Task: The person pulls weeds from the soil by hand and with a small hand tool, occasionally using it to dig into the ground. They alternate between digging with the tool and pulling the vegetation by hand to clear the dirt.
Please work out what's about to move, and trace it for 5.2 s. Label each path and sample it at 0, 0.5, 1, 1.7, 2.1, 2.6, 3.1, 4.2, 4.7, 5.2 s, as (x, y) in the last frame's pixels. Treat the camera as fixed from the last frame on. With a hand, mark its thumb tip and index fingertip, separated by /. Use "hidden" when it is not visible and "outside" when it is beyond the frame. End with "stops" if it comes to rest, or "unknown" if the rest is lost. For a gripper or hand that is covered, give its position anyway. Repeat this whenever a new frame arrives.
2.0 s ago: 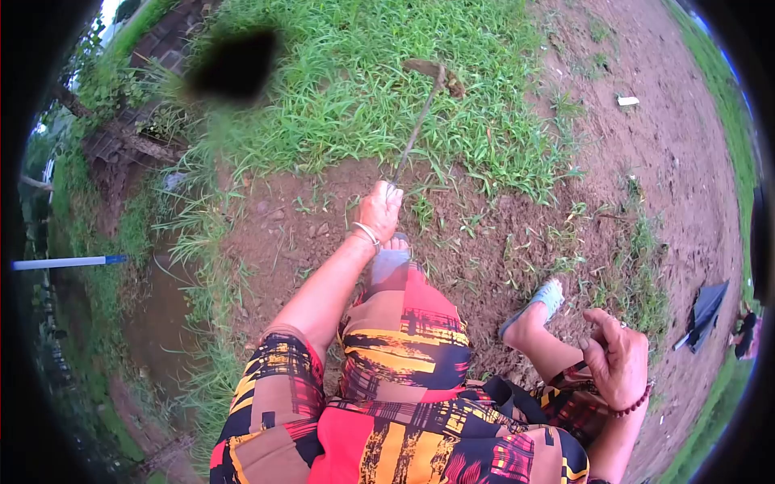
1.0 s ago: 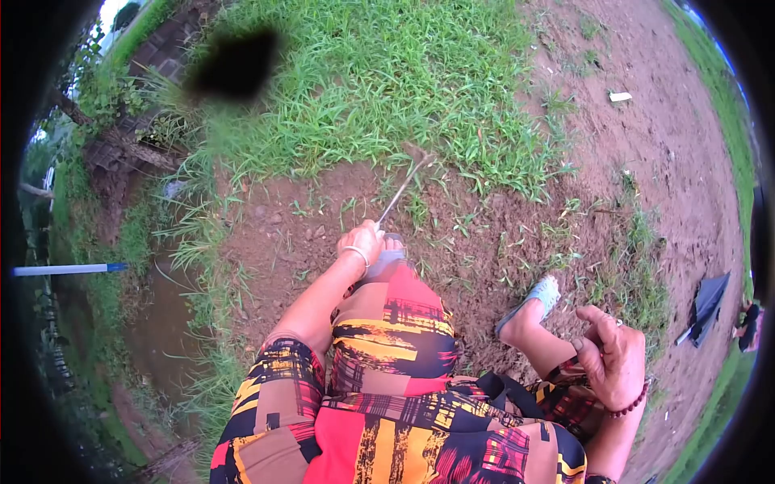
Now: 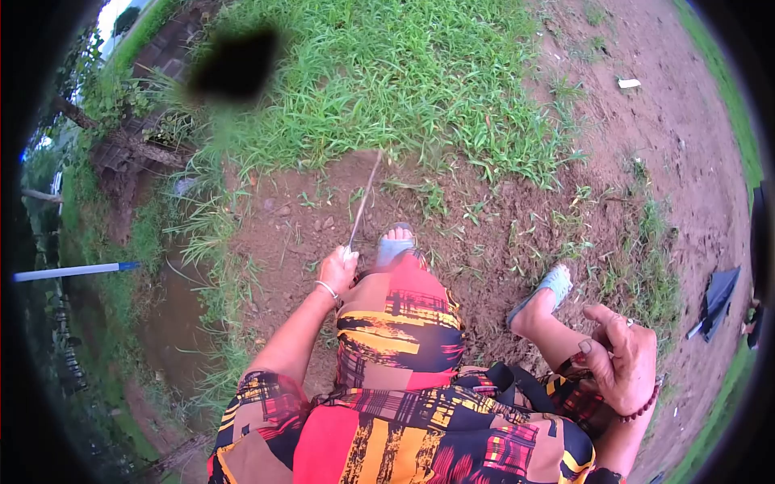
small metal hand hoe: (364, 200) (391, 220) (414, 198) (390, 177) (325, 243) (404, 181) (299, 256) (256, 266) (234, 285) (238, 292)
left hand: (356, 255)/(348, 255) (372, 262)/(369, 264) (387, 241)/(374, 238) (372, 233)/(362, 233) (311, 288)/(302, 290) (383, 220)/(374, 226) (303, 297)/(303, 307) (270, 303)/(273, 310) (246, 317)/(251, 323) (257, 324)/(262, 328)
right hand: (589, 346)/(595, 314) (585, 345)/(592, 311) (583, 341)/(591, 310) (582, 335)/(588, 307) (580, 337)/(585, 309) (575, 328)/(577, 301) (581, 335)/(577, 307) (582, 306)/(581, 289) (655, 299)/(654, 282) (642, 296)/(639, 286)

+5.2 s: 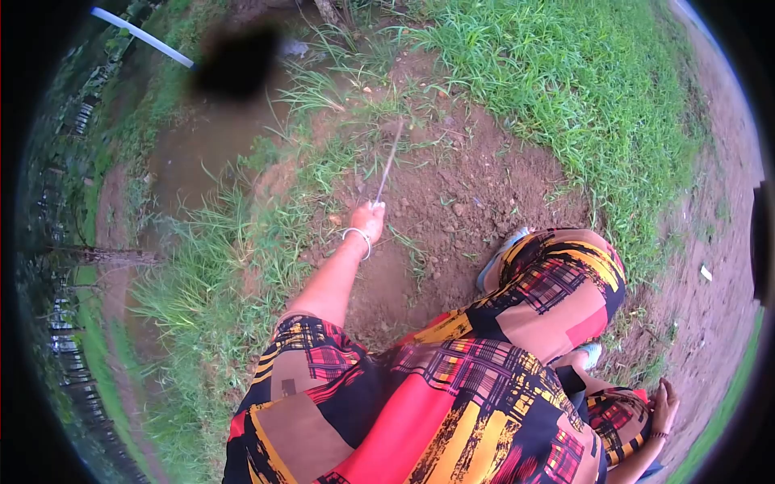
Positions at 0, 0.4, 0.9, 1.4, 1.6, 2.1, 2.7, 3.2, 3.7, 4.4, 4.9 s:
small metal hand hoe: (389, 162) (419, 163) (406, 267) (376, 229) (353, 233) (634, 122) (735, 254) (628, 309) (647, 306) (683, 302) (649, 300)
left hand: (383, 203)/(376, 210) (408, 191)/(401, 200) (371, 282)/(360, 289) (341, 268)/(332, 269) (319, 268)/(312, 265) (583, 186)/(584, 157) (697, 312)/(707, 270) (700, 324)/(706, 318) unknown
right hand: (663, 384)/(661, 380) (664, 380)/(662, 375) (665, 392)/(664, 386) (667, 374)/(667, 366) (670, 371)/(669, 363) (672, 348)/(674, 339) (712, 286)/(705, 270) (614, 331)/(612, 338) (629, 330)/(618, 336) (660, 311)/(650, 311) (635, 315)/(626, 319)

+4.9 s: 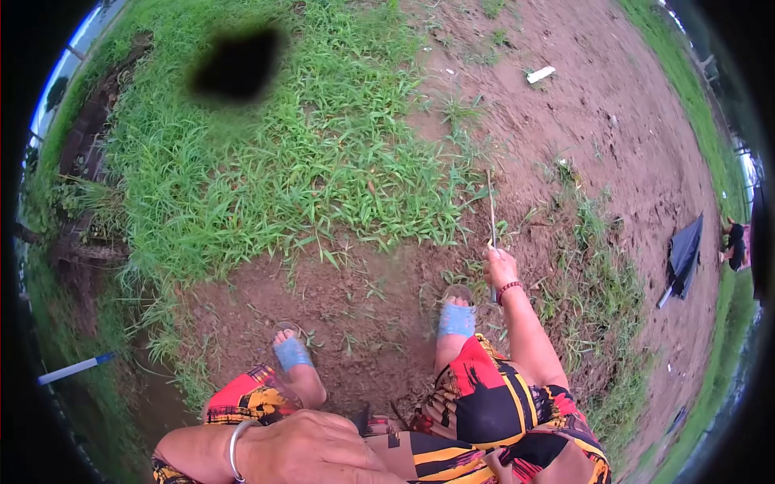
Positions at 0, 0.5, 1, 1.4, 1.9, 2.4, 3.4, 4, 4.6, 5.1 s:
small metal hand hoe: (492, 212) (484, 209) (530, 189) (497, 252) (496, 201) (534, 210) (537, 135) (489, 194) (488, 186) (545, 147)
left hand: outside outside/(424, 471) (336, 483)/(380, 442) (335, 471)/(375, 429) (389, 456)/(420, 411) (390, 460)/(416, 422) (354, 433)/(377, 393) (339, 438)/(361, 400) (336, 462)/(358, 423) (369, 462)/(390, 425)
right hand: (490, 248)/(487, 260) (477, 246)/(476, 257) (507, 230)/(504, 241) (490, 293)/(495, 301) (492, 243)/(494, 249) (523, 262)/(515, 269) (525, 182)/(510, 193) (486, 228)/(478, 246) (488, 216)/(484, 236) (524, 195)/(516, 206)

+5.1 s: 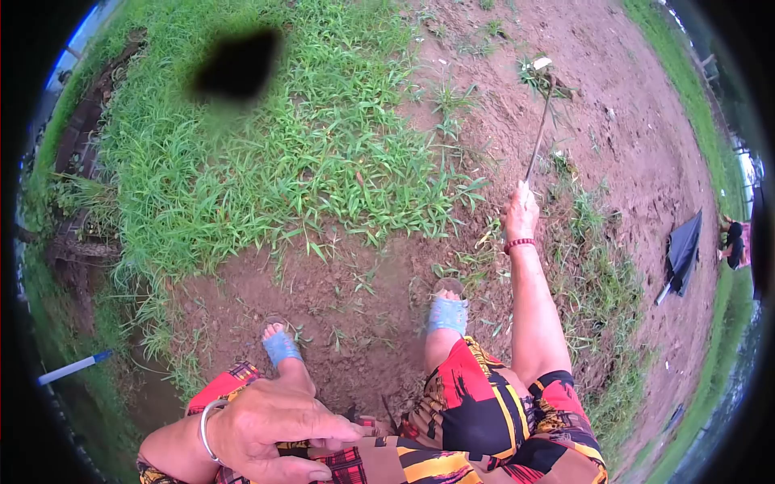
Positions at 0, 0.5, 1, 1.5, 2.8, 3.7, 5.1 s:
small metal hand hoe: (539, 136) (505, 227) (488, 211) (485, 248) (469, 214) (496, 268) (445, 262)
left hand: (337, 466)/(359, 428) (327, 472)/(350, 437) outside/(359, 462) (427, 313)/(420, 301) (448, 254)/(442, 266) (472, 300)/(469, 315) (432, 303)/(425, 305)
right hand: (517, 185)/(509, 197) (501, 273)/(491, 289) (490, 247)/(494, 255) (464, 282)/(464, 286) (540, 237)/(540, 243) (497, 273)/(500, 280) (533, 203)/(533, 205)

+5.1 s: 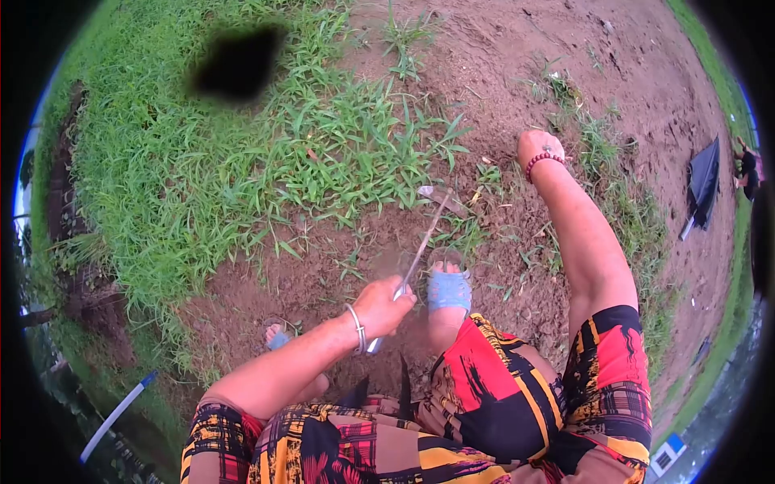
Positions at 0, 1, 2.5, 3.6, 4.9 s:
small metal hand hoe: (424, 244) (460, 282) (492, 310) (405, 368) (569, 281)
left hand: (414, 299)/(407, 300) (359, 428)/(360, 396) (236, 463)/(227, 441) outside/(235, 476) outside/(235, 473)
right hand: (531, 144)/(532, 146) (456, 317)/(451, 309) (523, 355)/(511, 342) (442, 392)/(448, 385) (593, 323)/(599, 316)

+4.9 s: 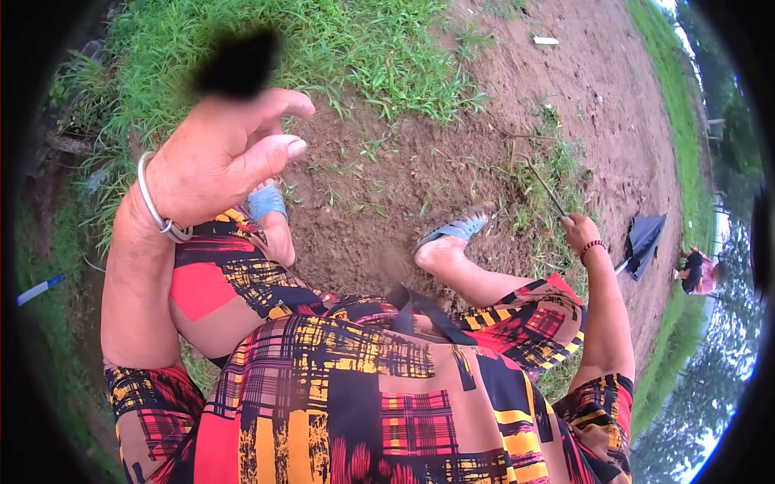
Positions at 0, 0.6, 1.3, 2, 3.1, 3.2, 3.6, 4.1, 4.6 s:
small metal hand hoe: (546, 189) (501, 189) (452, 201) (559, 196) (514, 107) (509, 93) (489, 99) (493, 93) (505, 88)
left hand: (289, 150)/(306, 118) (287, 148)/(304, 112) (300, 148)/(316, 109) (326, 146)/(344, 115) (375, 195)/(392, 160) (380, 178)/(393, 149) (393, 133)/(390, 122) (393, 117)/(391, 107) (386, 118)/(384, 108)
right hand: (563, 220)/(565, 225) (529, 219)/(532, 220) (486, 226)/(489, 222) (570, 234)/(569, 248) (507, 139)/(507, 147) (508, 125)/(502, 136) (488, 127)/(487, 138) (497, 122)/(496, 131) (502, 119)/(498, 128)

